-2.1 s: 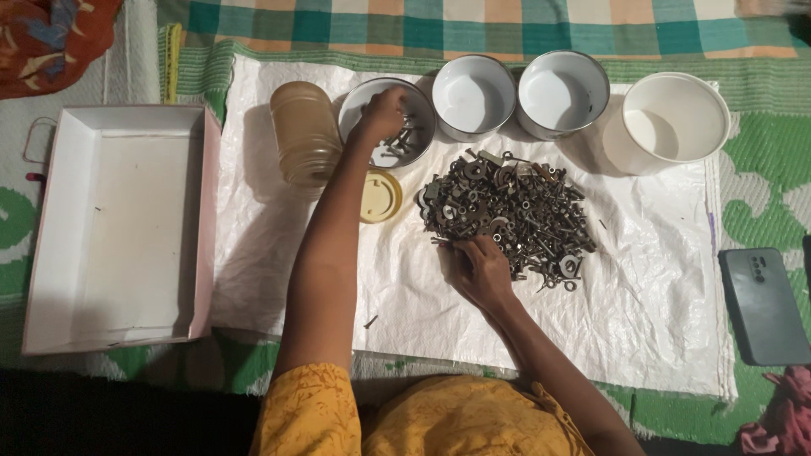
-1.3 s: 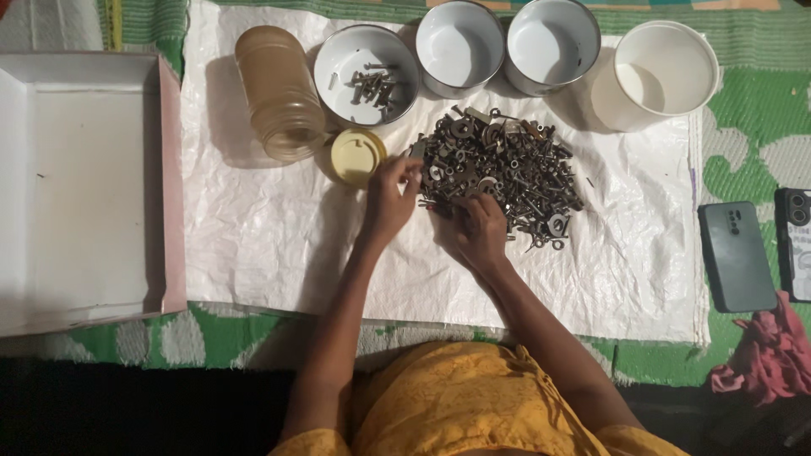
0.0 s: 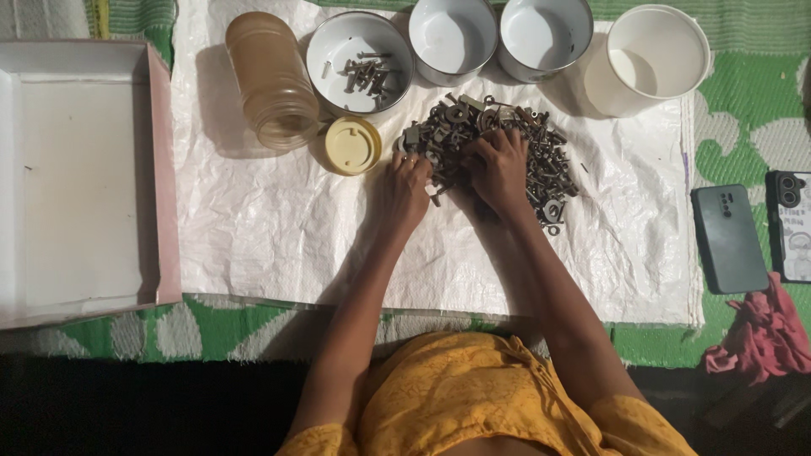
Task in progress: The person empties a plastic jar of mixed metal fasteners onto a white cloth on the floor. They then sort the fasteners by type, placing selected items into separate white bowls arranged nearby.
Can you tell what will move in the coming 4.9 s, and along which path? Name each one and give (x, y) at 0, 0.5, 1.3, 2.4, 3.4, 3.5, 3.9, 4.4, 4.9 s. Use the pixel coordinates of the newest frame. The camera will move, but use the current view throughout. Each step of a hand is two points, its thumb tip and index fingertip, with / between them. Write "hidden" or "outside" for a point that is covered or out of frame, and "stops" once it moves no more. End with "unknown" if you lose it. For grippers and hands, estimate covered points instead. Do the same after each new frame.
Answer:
small bunch of dark bolts: hidden hidden hidden hidden hidden hidden hidden (458, 146) (439, 163)
left hand: (426, 181)/(426, 177) (426, 165)/(430, 146) (416, 179)/(407, 162) (420, 160)/(429, 136) (407, 167)/(409, 158) (409, 170)/(413, 159) (410, 165)/(411, 156) (427, 173)/(426, 159) (428, 174)/(423, 157)
right hand: (466, 161)/(468, 153) (478, 142)/(472, 132) (432, 185)/(438, 175) (442, 194)/(447, 177) (452, 174)/(453, 163) (452, 165)/(453, 153) (438, 143)/(439, 128) (462, 149)/(458, 135) (452, 158)/(442, 147)

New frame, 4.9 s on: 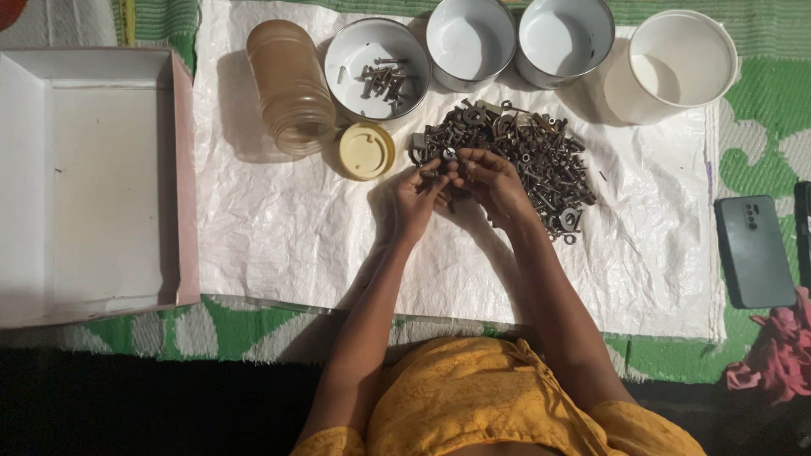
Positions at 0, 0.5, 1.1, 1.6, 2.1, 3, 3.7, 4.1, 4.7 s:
small bunch of dark bolts: (456, 168) (446, 175) (499, 145) (479, 47) (462, 36) (467, 50) stops
left hand: (444, 179)/(440, 161) (428, 190)/(442, 168) (457, 189)/(445, 169) (455, 184)/(446, 171) (454, 182)/(446, 170) (451, 180)/(445, 172) (446, 175)/(442, 166) (430, 167)/(428, 155) (463, 184)/(474, 183)
right hand: (470, 163)/(459, 152) (444, 182)/(445, 163) (495, 147)/(495, 149) (473, 50)/(480, 38) (463, 34)/(461, 27) (495, 24)/(492, 12) (526, 181)/(527, 174) (540, 184)/(542, 175) (550, 184)/(552, 176)

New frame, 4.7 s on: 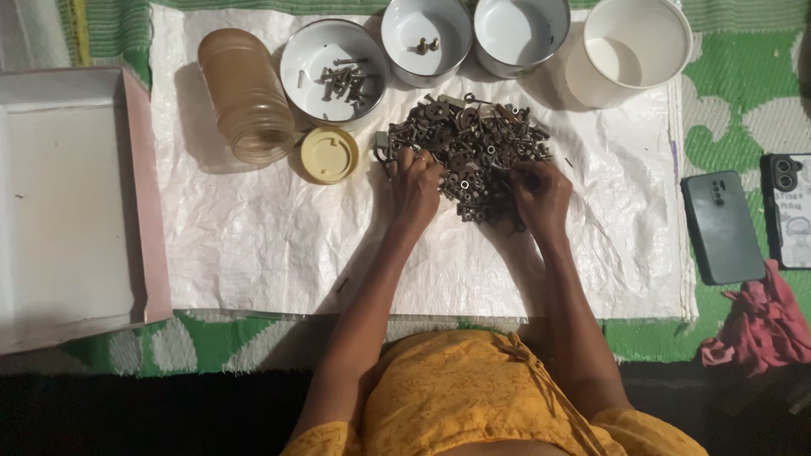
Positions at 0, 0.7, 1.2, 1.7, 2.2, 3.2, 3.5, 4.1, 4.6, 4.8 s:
handful of dark bolts: hidden hidden hidden hidden (573, 146) (563, 172) (559, 165) (528, 174) (468, 94) (442, 58)
few metal bolts: hidden (432, 175) (438, 172) (443, 169) (448, 166) (452, 173) (436, 169) (420, 164) (406, 160) (398, 157)
left hand: (430, 180)/(441, 178) (439, 173)/(439, 166) (439, 186)/(443, 186) (430, 181)/(436, 172) (459, 172)/(457, 164) (465, 181)/(464, 168) (449, 170)/(447, 162) (448, 180)/(452, 176) (420, 161)/(415, 153) (412, 157)/(408, 152)
right hand: (514, 175)/(516, 166) (460, 192)/(454, 181) (453, 195)/(451, 194) (536, 165)/(533, 155) (567, 148)/(568, 143) (555, 174)/(559, 165) (554, 168)/(553, 161) (519, 173)/(519, 164) (470, 103)/(470, 89) (443, 55)/(444, 50)

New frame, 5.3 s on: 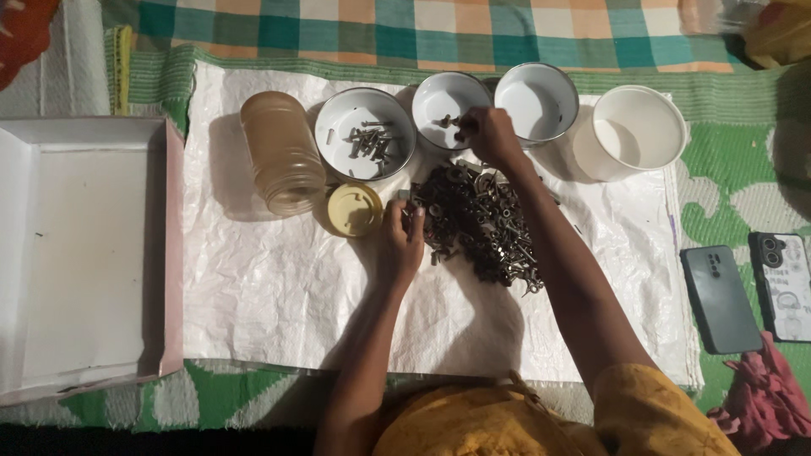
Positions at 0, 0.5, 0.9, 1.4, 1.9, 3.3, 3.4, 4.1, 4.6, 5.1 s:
handful of dark bolts: (461, 133) (451, 127) (444, 121) stops
left hand: (420, 213)/(413, 212) (425, 218)/(418, 214) (423, 216)/(415, 212) (422, 215)/(413, 210) (423, 214)/(416, 209) (425, 215)/(416, 209) (425, 215)/(417, 211) (424, 215)/(417, 209) (412, 210)/(417, 199) (413, 231)/(414, 211)
right hand: (463, 128)/(462, 125) (457, 125)/(450, 125) (460, 97)/(457, 93) (460, 104)/(453, 99) (444, 114)/(440, 111) (460, 120)/(462, 109) (456, 119)/(457, 112) (460, 105)/(448, 97) (425, 208)/(420, 202) (468, 103)/(465, 98)

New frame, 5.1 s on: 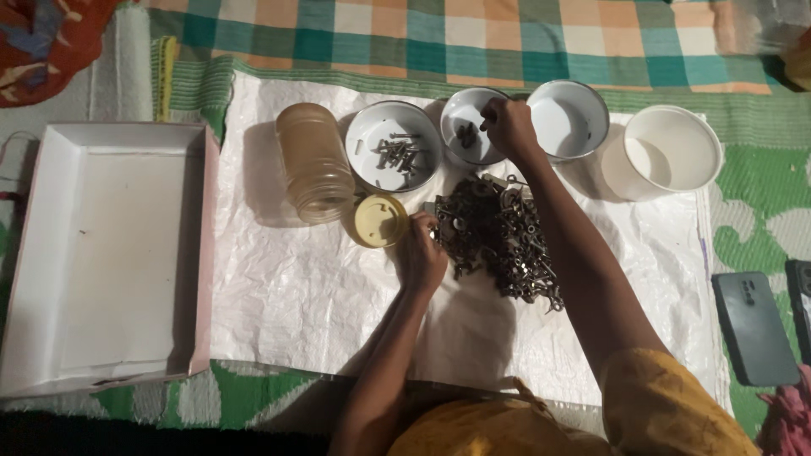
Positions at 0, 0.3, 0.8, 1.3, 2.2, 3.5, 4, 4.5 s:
few metal bolts: (432, 231) (431, 231) (440, 217) (467, 193) (483, 128) hidden hidden hidden
left hand: (429, 243)/(431, 223) (428, 233)/(428, 214) (439, 236)/(434, 219) (448, 226)/(426, 214) (450, 225)/(434, 211) (488, 234)/(481, 215) (531, 235)/(526, 220) outside
right hand: (487, 118)/(484, 113) (488, 123)/(484, 105) (439, 230)/(437, 207) (474, 197)/(472, 189) (485, 130)/(483, 129) (558, 242)/(559, 235) (539, 226)/(543, 213) (445, 213)/(440, 206)

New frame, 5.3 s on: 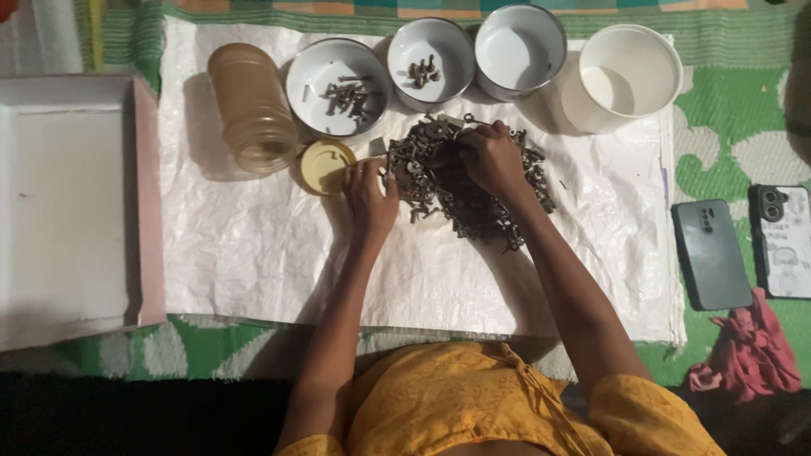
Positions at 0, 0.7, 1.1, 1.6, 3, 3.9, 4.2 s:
several dark screws: hidden (505, 145) (511, 161) (534, 184) (434, 67) stops
left hand: (392, 173)/(385, 161) (391, 179)/(387, 166) (449, 175)/(452, 167) (427, 170)/(426, 160) (393, 162)/(384, 163) (397, 156)/(387, 159) (399, 157)/(390, 160)
right hand: (465, 154)/(461, 139) (501, 145)/(496, 140) (515, 166)/(510, 155) (533, 180)/(527, 173) (432, 72)/(430, 67) (437, 68)/(433, 58) (429, 79)/(438, 65)

